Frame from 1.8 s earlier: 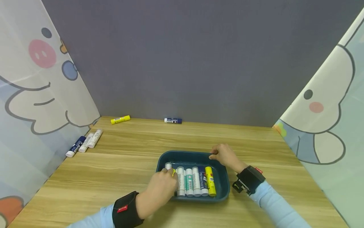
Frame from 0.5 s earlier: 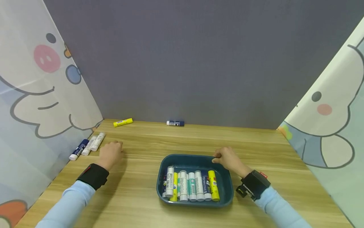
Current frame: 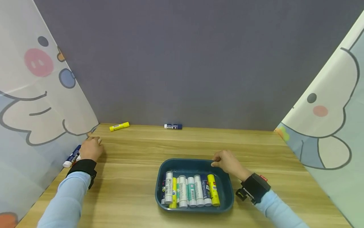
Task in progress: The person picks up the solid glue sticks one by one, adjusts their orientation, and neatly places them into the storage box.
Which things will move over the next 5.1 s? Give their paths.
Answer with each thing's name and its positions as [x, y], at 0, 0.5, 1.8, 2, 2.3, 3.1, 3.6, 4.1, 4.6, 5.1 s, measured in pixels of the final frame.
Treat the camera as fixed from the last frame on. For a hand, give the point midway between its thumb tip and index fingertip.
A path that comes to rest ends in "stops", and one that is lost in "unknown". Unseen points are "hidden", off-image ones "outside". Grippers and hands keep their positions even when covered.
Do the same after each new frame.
white glue stick: [94, 146] [95, 145] [96, 145] [98, 143] [103, 138] [127, 138] [150, 153] [172, 172] [177, 180] [179, 187]
left hand: [94, 144] [90, 148] [90, 149] [91, 147] [97, 141] [122, 139] [145, 155] [167, 176] [172, 187] [178, 198]

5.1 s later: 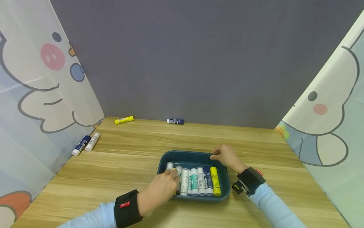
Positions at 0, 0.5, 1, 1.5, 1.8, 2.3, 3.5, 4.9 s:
left hand: [176, 186] [179, 192] [176, 193] [176, 190] [176, 185] [155, 156] [92, 142] [89, 144]

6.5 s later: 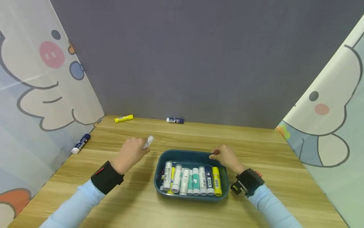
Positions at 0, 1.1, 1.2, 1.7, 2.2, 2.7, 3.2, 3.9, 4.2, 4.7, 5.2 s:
white glue stick: [147, 144] [164, 172] [164, 172] [164, 171] [164, 172] [164, 174] stops
left hand: [144, 149] [161, 178] [161, 179] [163, 179] [158, 179] [162, 175] [144, 157] [101, 142] [88, 139] [82, 144] [77, 145]

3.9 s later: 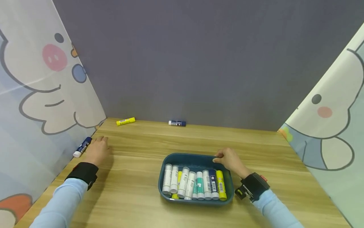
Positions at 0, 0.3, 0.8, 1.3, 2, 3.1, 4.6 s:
navy glue stick with white base: [82, 147] [83, 146] [85, 144] [87, 145] [87, 144] [105, 141] [177, 170]
left hand: [103, 145] [90, 142] [84, 147] [79, 149] [80, 149] [102, 145] [173, 175]

